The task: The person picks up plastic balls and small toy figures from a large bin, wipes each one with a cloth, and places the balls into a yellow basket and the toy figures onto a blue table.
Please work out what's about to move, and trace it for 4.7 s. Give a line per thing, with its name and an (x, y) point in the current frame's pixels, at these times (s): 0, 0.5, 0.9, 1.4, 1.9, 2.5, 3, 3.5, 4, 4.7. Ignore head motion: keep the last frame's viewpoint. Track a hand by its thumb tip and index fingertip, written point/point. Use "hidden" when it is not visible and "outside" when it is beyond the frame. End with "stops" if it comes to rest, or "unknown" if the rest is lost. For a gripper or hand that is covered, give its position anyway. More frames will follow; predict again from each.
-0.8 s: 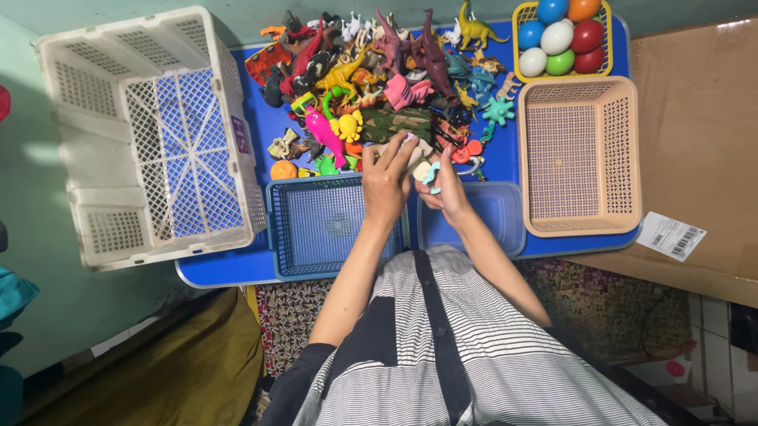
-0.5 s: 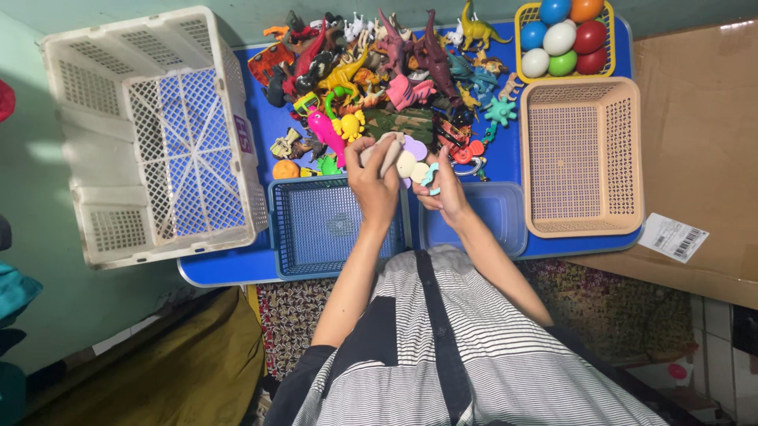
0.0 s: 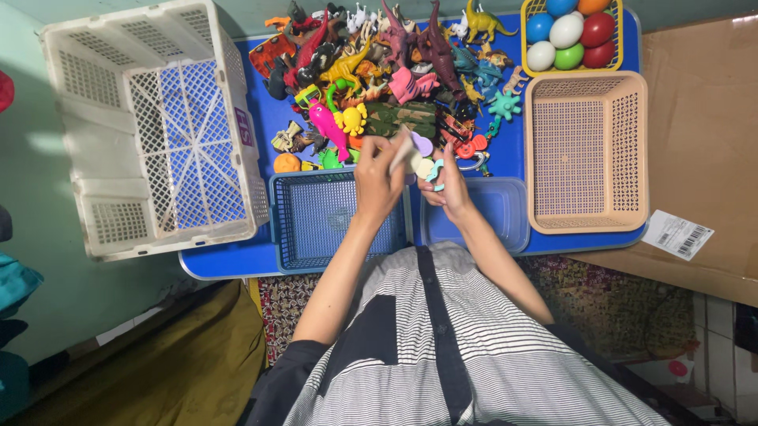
purple and cream rattle with teal ring: (419, 161) (423, 157) (424, 157) (419, 162) (408, 175) (417, 169) (414, 134) (400, 153) (428, 187) (466, 173)
beige wiping cloth: (402, 149) (422, 184) (417, 165) (404, 155) (383, 150) (392, 155) (391, 154) (362, 163) (414, 173) (374, 178)
left hand: (403, 160)/(409, 132) (417, 193)/(433, 171) (419, 180)/(423, 159) (422, 160)/(406, 130) (389, 141)/(396, 157) (417, 147)/(406, 145) (403, 155)/(399, 141) (378, 150)/(381, 157) (429, 165)/(412, 166) (355, 159)/(375, 174)
right hand: (453, 146)/(414, 150) (461, 142)/(424, 144) (460, 145)/(423, 147) (444, 146)/(424, 167) (437, 155)/(417, 170) (439, 156)/(425, 170) (412, 170)/(421, 135) (446, 152)/(450, 147) (425, 163)/(421, 165) (482, 157)/(469, 159)

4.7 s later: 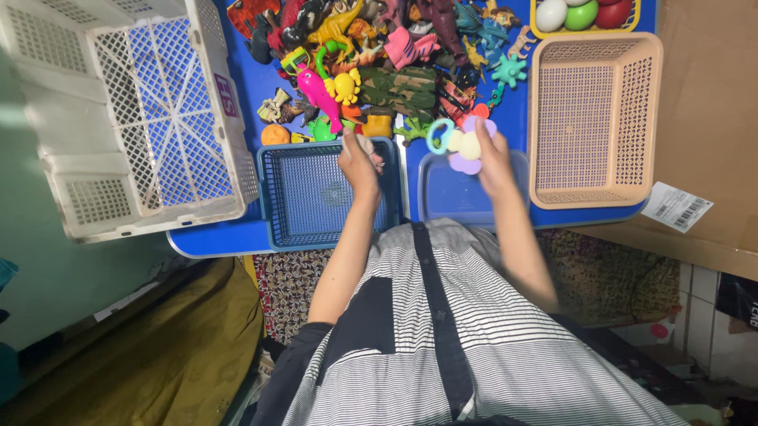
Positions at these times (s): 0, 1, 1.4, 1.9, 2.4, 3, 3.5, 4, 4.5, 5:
purple and cream rattle with teal ring: (464, 144) (448, 174) stops
beige wiping cloth: (366, 150) (368, 159) (368, 147) (374, 145) (422, 114) (431, 130) (420, 158) (397, 157) (399, 157) (389, 141)
orange flower rattle with clear ring: (477, 115) (477, 115) (477, 115) (481, 107) (453, 123) (459, 138) (445, 144) (416, 141) (421, 146) (411, 126)
left hand: (346, 130)/(367, 146) (345, 140)/(370, 153) (361, 138)/(373, 135) (362, 138)/(374, 134) (452, 138)/(453, 101) (459, 163)/(465, 132) (441, 172)/(423, 148) (413, 147)/(409, 154) (414, 149)/(408, 158) (403, 132)/(406, 139)
right hand: (482, 125)/(467, 127) (447, 182)/(468, 181) (474, 128)/(487, 104) (485, 113)/(499, 106) (483, 117)/(462, 89) (489, 126)/(445, 99) (471, 118)/(452, 121) (439, 123)/(448, 119) (440, 130)/(449, 123) (436, 132)/(438, 131)

